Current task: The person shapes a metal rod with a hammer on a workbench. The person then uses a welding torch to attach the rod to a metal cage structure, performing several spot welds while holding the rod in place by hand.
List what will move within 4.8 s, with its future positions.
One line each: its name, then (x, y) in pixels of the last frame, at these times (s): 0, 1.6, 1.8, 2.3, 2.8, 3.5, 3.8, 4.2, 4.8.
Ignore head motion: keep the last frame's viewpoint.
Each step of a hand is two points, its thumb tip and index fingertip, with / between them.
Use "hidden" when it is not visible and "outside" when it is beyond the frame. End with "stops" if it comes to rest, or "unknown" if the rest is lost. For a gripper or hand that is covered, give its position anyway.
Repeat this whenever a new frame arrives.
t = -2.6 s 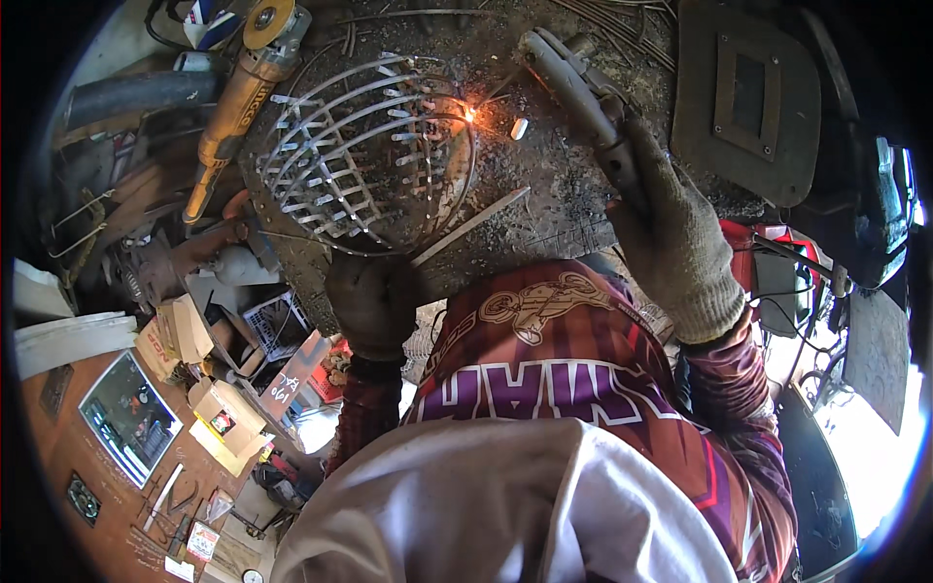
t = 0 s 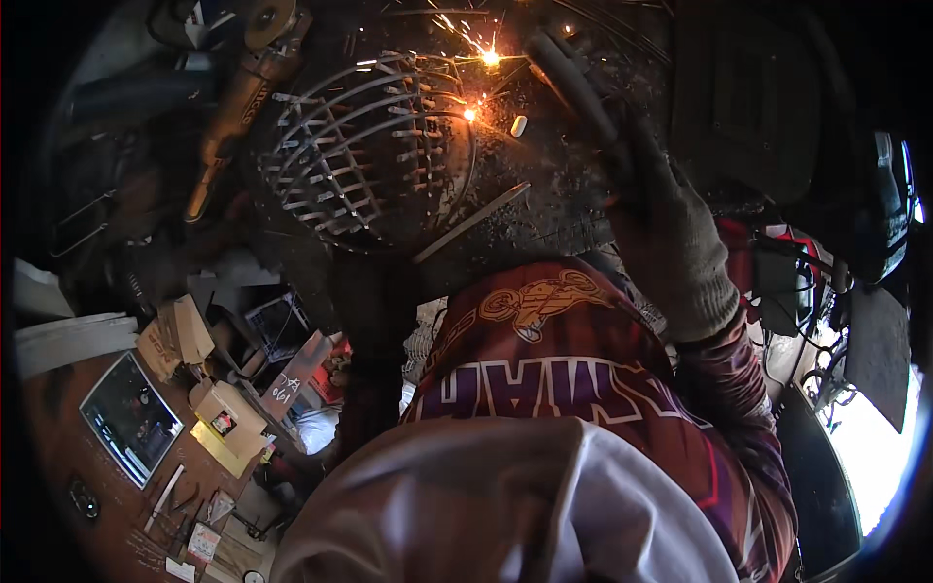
welding electrode holder: (580, 99) (576, 102) (572, 113) (569, 115) (599, 92) (583, 133) (579, 137) (577, 135) (566, 137)
right hand: (620, 198)/(631, 111) (621, 207)/(633, 113) (615, 214)/(622, 117) (609, 207)/(617, 126) (622, 197)/(649, 118) (601, 230)/(629, 159) (592, 228)/(622, 157) (590, 227)/(619, 156) (581, 226)/(609, 159)

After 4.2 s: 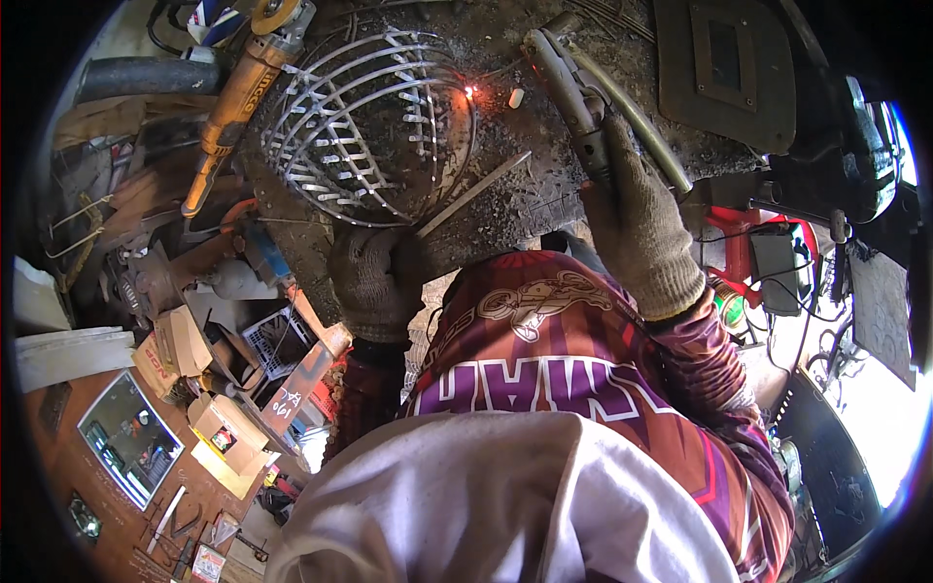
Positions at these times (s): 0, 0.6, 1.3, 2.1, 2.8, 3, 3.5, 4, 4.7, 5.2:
welding electrode holder: (573, 102) (561, 103) (576, 103) (563, 104) (586, 92) (572, 105) (565, 107) (624, 116) (732, 150) (885, 374)
right hand: (593, 189)/(614, 119) (584, 188)/(605, 121) (594, 189)/(617, 121) (580, 190)/(601, 128) (597, 180)/(625, 115) (586, 189)/(612, 117) (581, 193)/(603, 129) (579, 198)/(602, 129) (672, 213)/(717, 163) (845, 346)/(846, 322)

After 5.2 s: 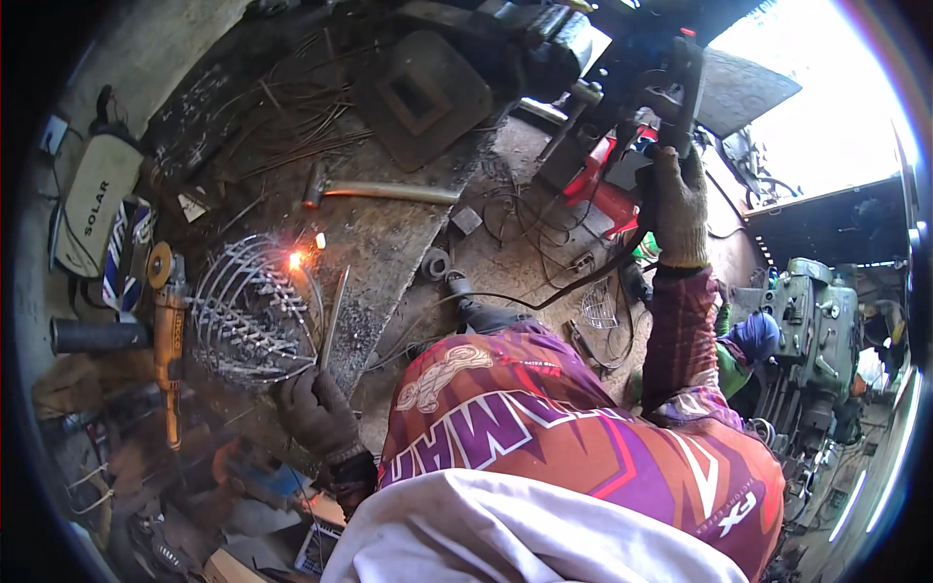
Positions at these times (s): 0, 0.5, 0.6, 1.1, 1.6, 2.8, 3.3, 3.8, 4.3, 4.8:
welding electrode holder: (682, 99) (661, 75) (639, 66) (581, 65) (591, 83) stops
gray knit work glove: hidden hidden hidden hidden hidden (435, 415) (413, 407) (409, 392) (407, 390) (425, 392)
left hand: (320, 373)/(312, 370) (305, 377)/(293, 374) (294, 384)/(280, 383) (328, 415)/(313, 416) (482, 310)/(469, 305) outside outside outside/(527, 569) outside outside
right hand: (663, 142)/(653, 132) (659, 80)/(642, 67) (642, 70)/(625, 57) (579, 82)/(558, 67) (608, 159)/(591, 142) (418, 405)/(405, 408) (416, 393)/(412, 396) (412, 376)/(407, 376) (415, 374)/(405, 371) (431, 379)/(427, 377)

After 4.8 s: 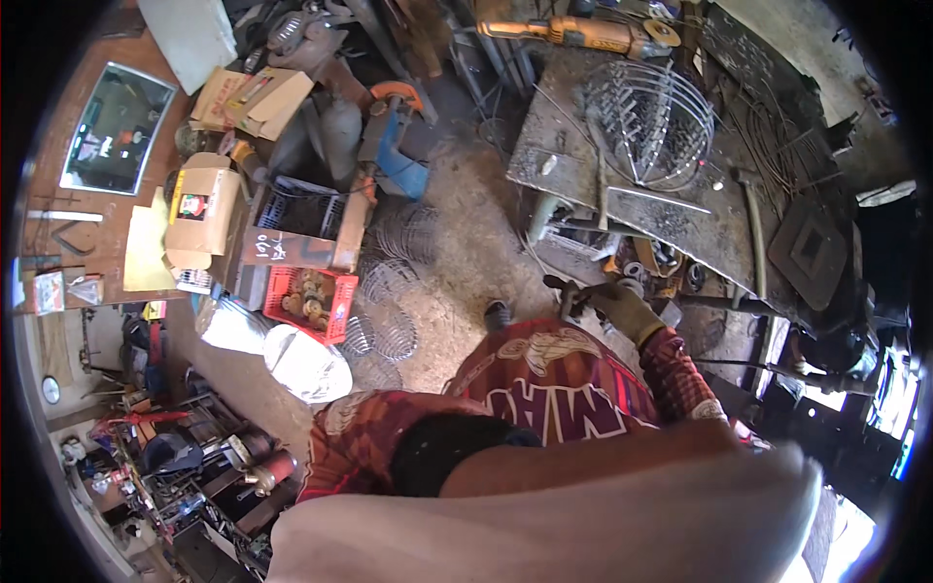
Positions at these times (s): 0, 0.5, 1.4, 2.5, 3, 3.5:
left hand: outside outside outside outside outside/(548, 578) outside/(561, 580)

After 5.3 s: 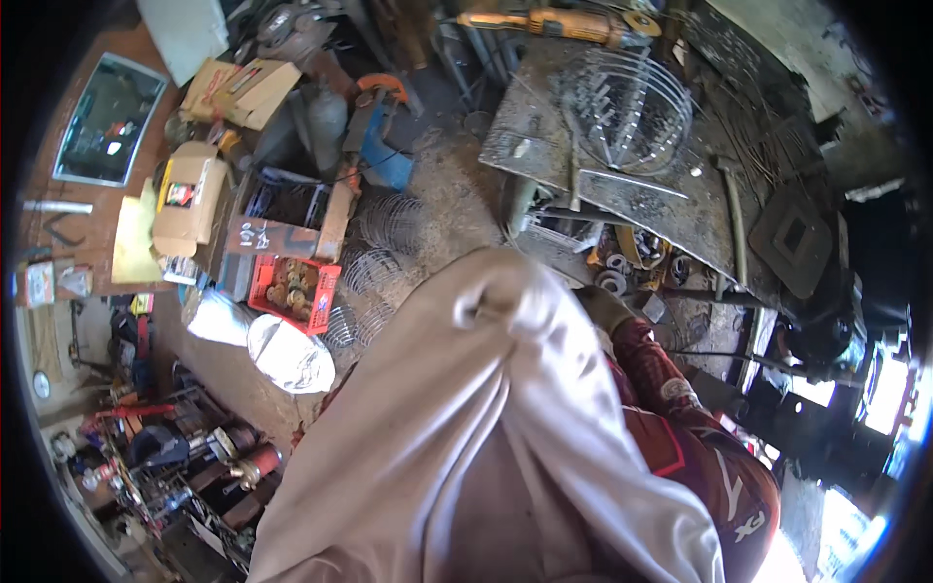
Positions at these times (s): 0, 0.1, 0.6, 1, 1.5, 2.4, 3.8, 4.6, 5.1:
gray knit work glove: hidden (563, 291) (564, 308) (567, 301) hidden hidden (587, 331) (567, 314) (570, 314)
right hand: (570, 300)/(570, 300) (574, 298)/(574, 296) (580, 313)/(576, 319) (583, 303)/(579, 308) (578, 310)/(576, 320) (560, 269)/(564, 275) (588, 341)/(593, 345) (570, 327)/(576, 332) (568, 320)/(572, 334)

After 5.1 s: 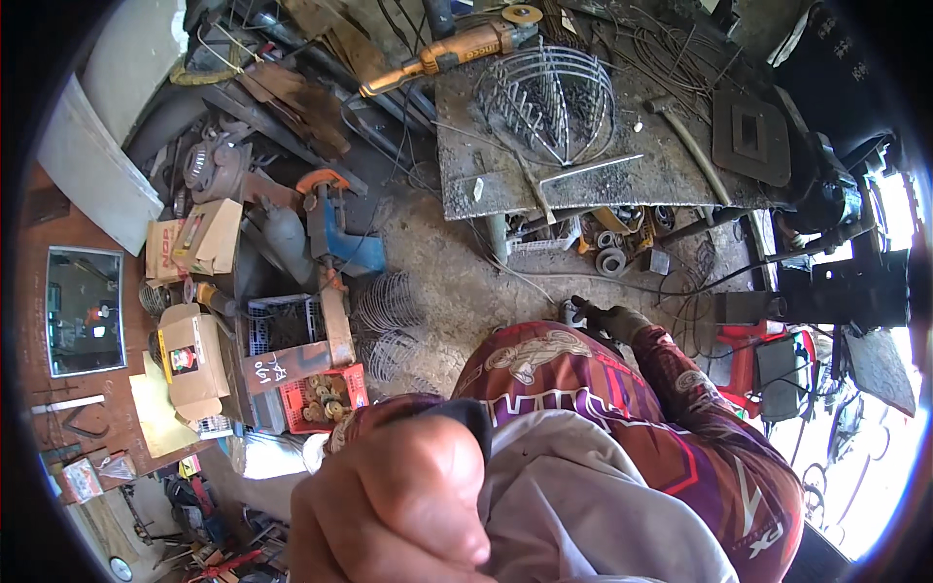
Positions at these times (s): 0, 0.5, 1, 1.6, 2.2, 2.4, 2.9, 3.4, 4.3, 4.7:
gray knit work glove: (588, 310) (589, 308) (584, 312) (594, 315) (594, 311) (593, 315) (586, 321) (586, 324) (605, 342) (625, 328)
left hand: outside outside outside outside outside outside outside outside outside (763, 545)/(789, 516)
right hand: (589, 317)/(598, 327) (593, 317)/(601, 323) (592, 318)/(601, 324) (602, 322)/(608, 327) (598, 322)/(603, 325) (598, 325)/(603, 327) (590, 327)/(596, 331) (589, 333)/(599, 335) (604, 339)/(609, 354) (626, 333)/(630, 346)

